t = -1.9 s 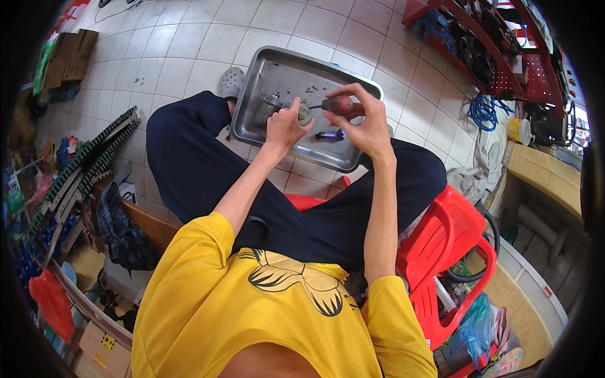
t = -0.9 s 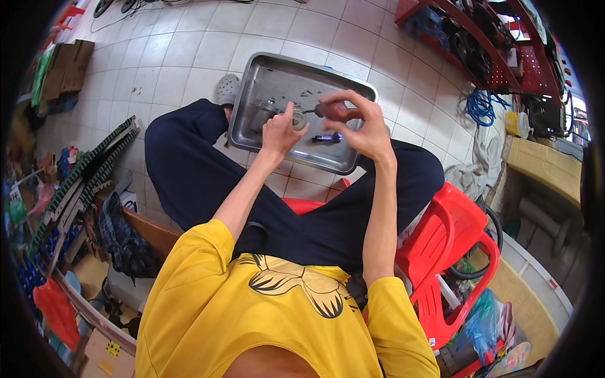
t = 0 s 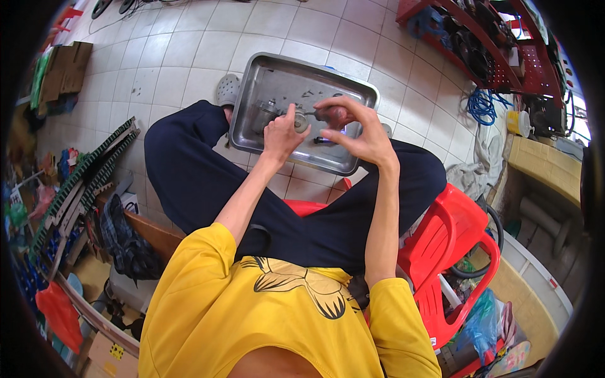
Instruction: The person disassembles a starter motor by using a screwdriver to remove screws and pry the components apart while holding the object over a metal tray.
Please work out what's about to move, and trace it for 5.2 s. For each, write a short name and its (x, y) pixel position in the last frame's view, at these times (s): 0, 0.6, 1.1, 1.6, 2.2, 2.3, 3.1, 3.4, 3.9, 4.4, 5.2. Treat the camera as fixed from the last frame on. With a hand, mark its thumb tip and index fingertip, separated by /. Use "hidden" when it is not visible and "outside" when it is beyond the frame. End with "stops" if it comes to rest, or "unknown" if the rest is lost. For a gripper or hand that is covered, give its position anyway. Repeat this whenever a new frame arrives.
red-handled screwdriver: (329, 114) (332, 120) (333, 115) (336, 114) (335, 116) (333, 117) (328, 112) (329, 112) (325, 105) (314, 90) (325, 110)
right hand: (321, 136)/(326, 111) (319, 129)/(320, 109) (320, 131)/(335, 111) (325, 126)/(333, 107) (324, 130)/(333, 109) (328, 127)/(336, 107) (317, 124)/(328, 106) (316, 119)/(324, 96) (309, 111)/(326, 97) (307, 99)/(316, 80) (316, 119)/(325, 100)

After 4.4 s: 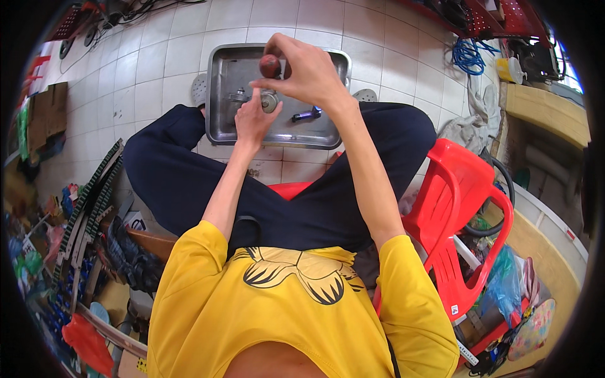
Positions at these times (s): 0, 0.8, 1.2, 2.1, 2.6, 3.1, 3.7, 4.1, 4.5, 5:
red-handled screwdriver: (270, 68) (285, 84) (291, 76) (286, 72) (286, 74) (289, 72) (282, 72) (286, 75) (279, 75) (286, 76)
right hand: (265, 79)/(270, 57) (278, 96)/(282, 74) (281, 90)/(281, 70) (278, 85)/(276, 64) (277, 85)/(281, 65) (285, 85)/(284, 60) (273, 93)/(277, 70) (271, 91)/(276, 70) (274, 85)/(273, 63) (272, 91)/(270, 72)

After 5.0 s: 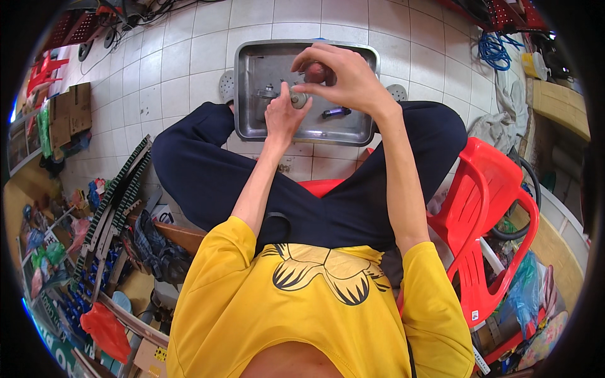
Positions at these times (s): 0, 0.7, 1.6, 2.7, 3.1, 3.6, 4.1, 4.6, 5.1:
red-handled screwdriver: (315, 74) (301, 83) (318, 55) (356, 31) (357, 31) (355, 31) (348, 36) (316, 63) (315, 65)
silver starter motor: (298, 98) (298, 102) (299, 98) (312, 102) stops
dark gray starter motor: (265, 100) (265, 100) (265, 100) (265, 100) (265, 100) (266, 101) (267, 98) (270, 86) (259, 90)
left hand: (311, 99)/(290, 93) (311, 102)/(292, 90) (311, 101)/(294, 93) (318, 112)/(300, 101) (281, 109)/(254, 103) (279, 108)/(257, 107) (281, 103)/(259, 95) (289, 94)/(272, 81) (298, 94)/(278, 81)
right hand: (301, 89)/(298, 69) (294, 101)/(300, 73) (303, 71)/(311, 49) (337, 30)/(350, 16) (339, 31)/(350, 15) (336, 33)/(348, 20) (327, 37)/(342, 30) (306, 81)/(299, 57) (307, 84)/(300, 63)

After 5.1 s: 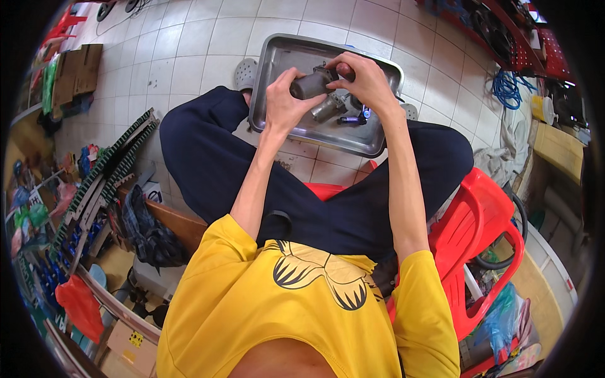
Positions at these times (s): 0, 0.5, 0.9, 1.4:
red-handled screwdriver: (345, 71) (356, 68) (361, 67) (365, 65)
right hand: (333, 88)/(331, 66) (337, 84)/(334, 57) stops

